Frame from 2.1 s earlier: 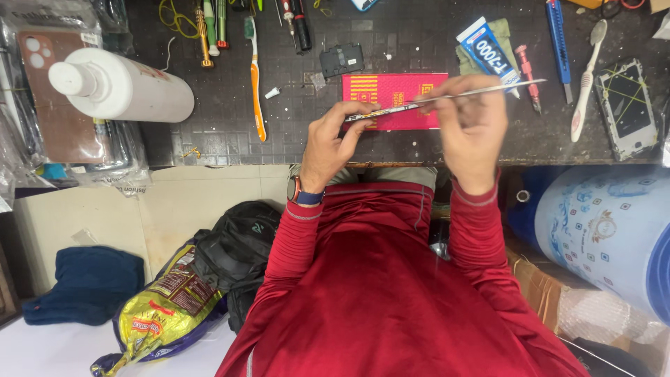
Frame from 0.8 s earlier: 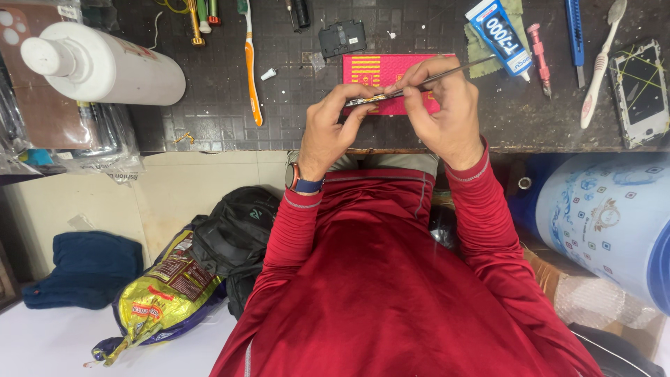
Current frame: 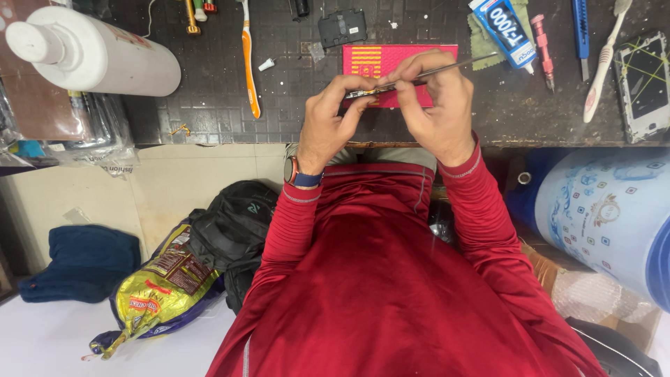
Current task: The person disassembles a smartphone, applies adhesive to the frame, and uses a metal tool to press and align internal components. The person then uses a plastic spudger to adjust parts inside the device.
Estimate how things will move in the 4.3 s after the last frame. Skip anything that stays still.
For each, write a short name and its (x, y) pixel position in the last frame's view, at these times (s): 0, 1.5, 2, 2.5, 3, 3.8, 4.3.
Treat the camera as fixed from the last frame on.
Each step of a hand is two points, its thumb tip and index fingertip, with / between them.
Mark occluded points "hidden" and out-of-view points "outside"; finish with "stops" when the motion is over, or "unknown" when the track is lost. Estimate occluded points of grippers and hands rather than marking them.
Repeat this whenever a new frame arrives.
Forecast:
thin metal spudger: (442, 69) (432, 79) (432, 79) (432, 79) (431, 80) stops
right hand: (398, 80)/(410, 71) (388, 86)/(397, 80) (386, 87)/(397, 82) (387, 86)/(399, 81) (386, 86)/(396, 82) (386, 87)/(395, 84) (383, 88)/(393, 87)

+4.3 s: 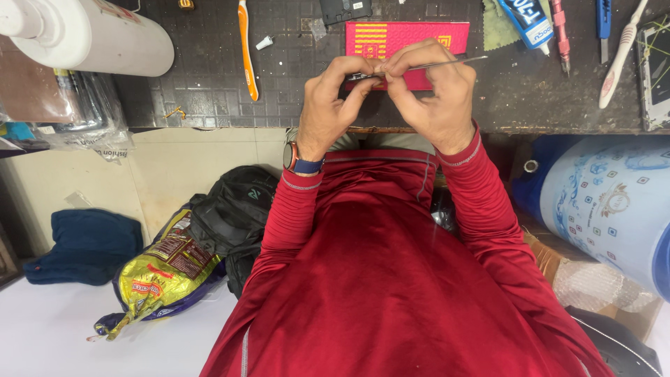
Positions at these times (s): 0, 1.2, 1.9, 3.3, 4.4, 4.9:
thin metal spudger: (435, 64) (456, 58) (456, 58) (459, 57) (457, 66) (460, 63)
left hand: (372, 82)/(365, 66) (370, 77)/(360, 80) (373, 79)/(370, 67) (369, 78)/(375, 71) stops
right hand: (389, 70)/(398, 69) (411, 64)/(420, 58) (411, 64)/(420, 59) (414, 63)/(424, 59) (414, 73)/(420, 68) (415, 69)/(423, 64)

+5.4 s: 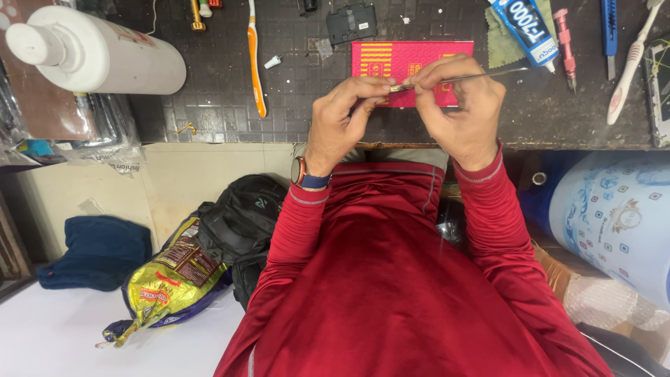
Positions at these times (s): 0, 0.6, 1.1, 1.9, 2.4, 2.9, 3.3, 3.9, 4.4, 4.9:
opened black smartphone: (402, 88) (433, 119) (540, 182) (579, 260) (573, 242) (567, 242) (562, 232) (563, 217) (561, 206) (555, 175)
thin metal spudger: (466, 78) (540, 167) (582, 284) (608, 365) (612, 353) (580, 341) (573, 316) (605, 326) (582, 289) (637, 303)
left hand: (377, 97)/(382, 90) (382, 132)/(401, 128) (461, 233)/(490, 229) (480, 294)/(515, 318) (476, 281)/(506, 295) (481, 294)/(500, 298) (480, 282)/(500, 289) (476, 267)/(502, 272) (473, 255)/(502, 260) (470, 229)/(495, 225)
right hand: (422, 84)/(431, 79) (450, 137)/(468, 142) (533, 231)/(548, 262) (561, 286)/(583, 316) (573, 286)/(581, 312) (541, 280)/(583, 334) (564, 260)/(575, 249) (555, 247)/(590, 290) (560, 246)/(582, 258) (532, 225)/(564, 262)

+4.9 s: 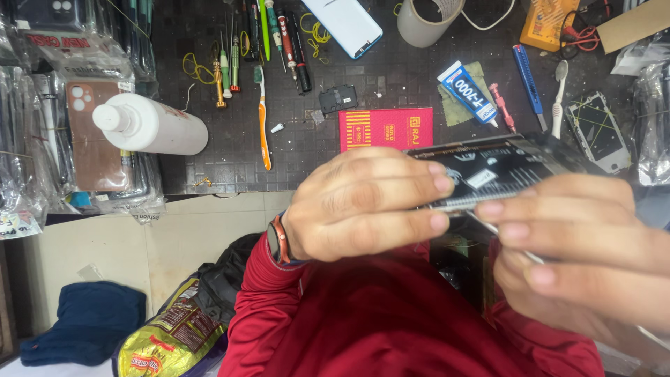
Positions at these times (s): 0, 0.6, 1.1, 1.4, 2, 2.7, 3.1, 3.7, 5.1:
opened black smartphone: (471, 176) (453, 144) (439, 143) (414, 130) (393, 130) (391, 139) (389, 141) (391, 146) (391, 139)
thin metal spudger: (555, 270) (636, 212) (538, 157) (479, 148) (434, 139) (428, 149) (426, 151) (430, 157) (429, 149)
left hand: (426, 224)/(437, 213) (386, 163)/(404, 161) (383, 147)/(389, 144) (378, 137)/(383, 119) (367, 136)/(373, 116) (370, 148)/(373, 124) (368, 148)/(373, 131) (373, 154)/(379, 135) (371, 151)/(374, 131)
right hand: (479, 227)/(495, 242) (558, 212)/(584, 185) (459, 150)/(498, 133) (438, 133)/(464, 125) (423, 130)/(421, 120) (418, 139)/(417, 131) (417, 140)/(414, 131) (422, 148)/(419, 136) (420, 140)/(418, 130)

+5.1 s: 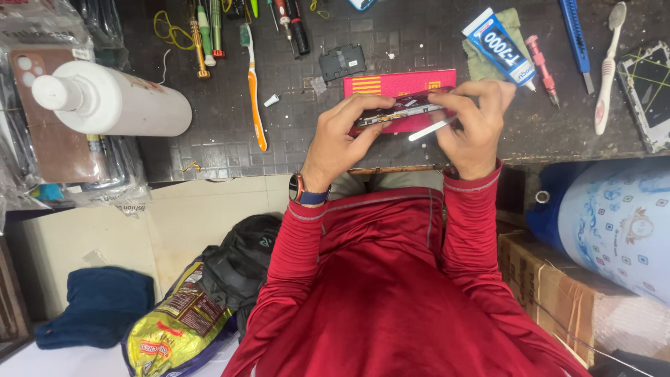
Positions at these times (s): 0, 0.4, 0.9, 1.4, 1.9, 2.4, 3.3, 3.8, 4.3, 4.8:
opened black smartphone: (404, 111) (401, 110) (400, 107) (390, 125) (371, 130) (364, 103) (371, 99) stops
thin metal spudger: (448, 121) (446, 123) (446, 124) (435, 175) (430, 184) (470, 139) (457, 115) (455, 115) (453, 116) (447, 119)
left hand: (381, 125)/(386, 102) (381, 123)/(384, 100) (376, 116)/(376, 95) (363, 143)/(363, 60) (344, 133)/(352, 112) (356, 95)/(363, 70) (367, 91)/(372, 51) (366, 89)/(371, 51) (366, 88)/(371, 53) (367, 90)/(369, 57)
right hand: (437, 111)/(436, 98) (433, 111)/(435, 99) (424, 106)/(435, 97) (420, 137)/(433, 139) (399, 155)/(423, 145) (414, 113)/(413, 111) (393, 105)/(395, 103) stops

